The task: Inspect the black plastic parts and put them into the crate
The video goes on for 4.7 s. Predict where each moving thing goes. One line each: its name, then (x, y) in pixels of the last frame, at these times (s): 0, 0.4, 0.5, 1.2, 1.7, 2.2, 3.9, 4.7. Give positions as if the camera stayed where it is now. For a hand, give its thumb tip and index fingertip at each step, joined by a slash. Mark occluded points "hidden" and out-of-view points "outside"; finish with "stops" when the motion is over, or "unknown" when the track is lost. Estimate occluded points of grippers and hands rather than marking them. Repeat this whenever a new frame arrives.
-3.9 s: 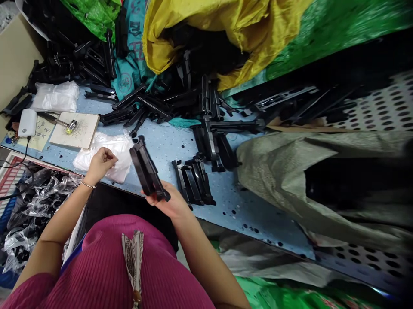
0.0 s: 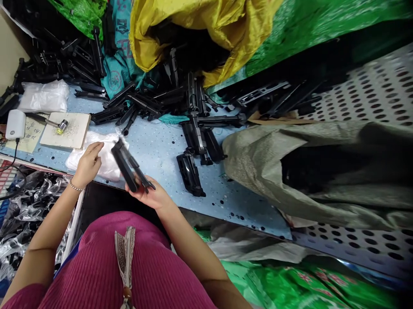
pair of black plastic parts: (129, 167) (112, 162) (103, 168) hidden hidden hidden hidden hidden
pair of black plastic parts: (190, 174) (190, 174) (190, 174) (158, 171) (149, 168) (126, 169) hidden hidden
pair of black plastic parts: (195, 138) (195, 138) (195, 138) (195, 138) (195, 138) (195, 138) (198, 124) (145, 158)
left hand: (97, 158)/(105, 144) (114, 197)/(132, 184) (104, 205)/(122, 194) (109, 175)/(111, 174) (108, 159)/(109, 158) (116, 187)/(133, 178) (88, 189)/(87, 189) (153, 148)/(141, 140)
right hand: (131, 176)/(127, 177) (118, 180)/(115, 176) (115, 195)/(107, 186) (164, 180)/(157, 177) (151, 176)/(148, 172) (129, 178)/(128, 179) (194, 133)/(195, 135) (159, 153)/(151, 164)

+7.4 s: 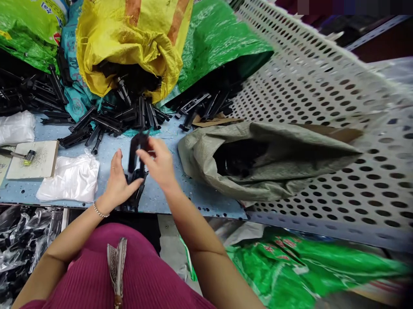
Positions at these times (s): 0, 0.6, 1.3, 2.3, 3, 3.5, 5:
pair of black plastic parts: (136, 153) (117, 177) (117, 186) (129, 187) stops
pair of black plastic parts: hidden (139, 121) (141, 115) (107, 179) (118, 190) stops
pair of black plastic parts: hidden hidden hidden (121, 138) (120, 136) (122, 145) (105, 178)
left hand: (136, 177)/(119, 150) (125, 181)/(112, 154) (109, 185)/(109, 174) (105, 159)/(112, 166) (114, 183)/(114, 171) (118, 154)/(116, 150) (101, 179)/(102, 190)
right hand: (141, 149)/(140, 141) (132, 153)/(126, 162) (136, 126)/(142, 123) (113, 172)/(117, 177) (122, 130)/(121, 123) (126, 159)/(122, 159) (127, 182)/(124, 179)

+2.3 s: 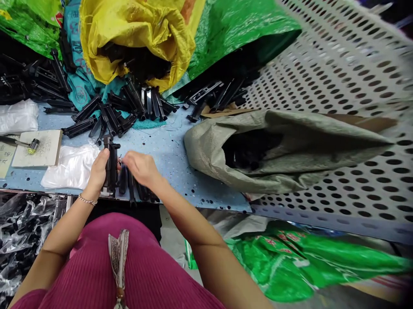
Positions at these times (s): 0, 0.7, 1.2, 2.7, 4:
pair of black plastic parts: (111, 166) (122, 179) stops
pair of black plastic parts: (126, 125) (125, 124) (126, 133) (110, 164) (88, 156)
left hand: (109, 147)/(116, 155) (118, 173)/(117, 161) (122, 143)/(120, 139) (105, 166)/(106, 178) (82, 172)/(84, 172)
right hand: (117, 161)/(121, 166) (127, 119)/(126, 111) (131, 148)/(126, 149) (131, 170)/(128, 167) (101, 161)/(96, 164)

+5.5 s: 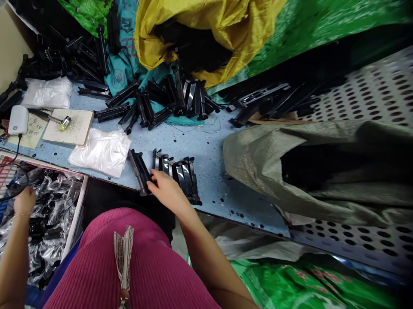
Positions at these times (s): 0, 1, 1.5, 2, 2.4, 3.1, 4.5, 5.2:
pair of black plastic parts: (179, 178) (179, 178) (179, 178) (179, 178) (179, 178) (179, 178) (167, 173) (141, 142)
pair of black plastic parts: (163, 165) (163, 165) (163, 165) (158, 170) (149, 162) (125, 167) hidden hidden
pair of black plastic parts: (140, 172) (129, 165) (94, 170) hidden hidden hidden hidden hidden
right hand: (149, 181)/(146, 171) (130, 174)/(125, 177) (110, 193)/(102, 189) (159, 182)/(162, 170) (151, 174)/(149, 166) (128, 175)/(125, 178) (172, 187)/(175, 178) (133, 154)/(132, 152)

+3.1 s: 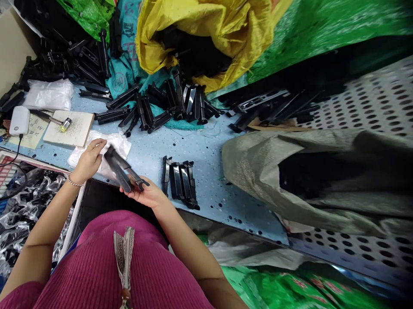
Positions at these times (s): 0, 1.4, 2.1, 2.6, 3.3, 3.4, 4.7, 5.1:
pair of black plastic parts: (189, 185) (189, 185) (189, 185) (189, 185) (189, 185) (189, 185) (165, 161) (148, 152)
pair of black plastic parts: (172, 179) (164, 177) (138, 145) (123, 169) (134, 175) (138, 172) hidden hidden
left hand: (98, 154)/(107, 142) (39, 202)/(29, 212) (110, 154)/(108, 152) (106, 168)/(118, 151) (117, 183)/(131, 174) (123, 193)/(141, 189) (40, 181)/(40, 189) (119, 154)/(116, 156)
right hand: (127, 178)/(123, 181) (170, 190)/(174, 182) (132, 157)/(131, 155) (125, 178)/(119, 180) (138, 186)/(132, 188) (138, 182)/(135, 184) (173, 168)/(169, 168) (149, 163)/(147, 164)

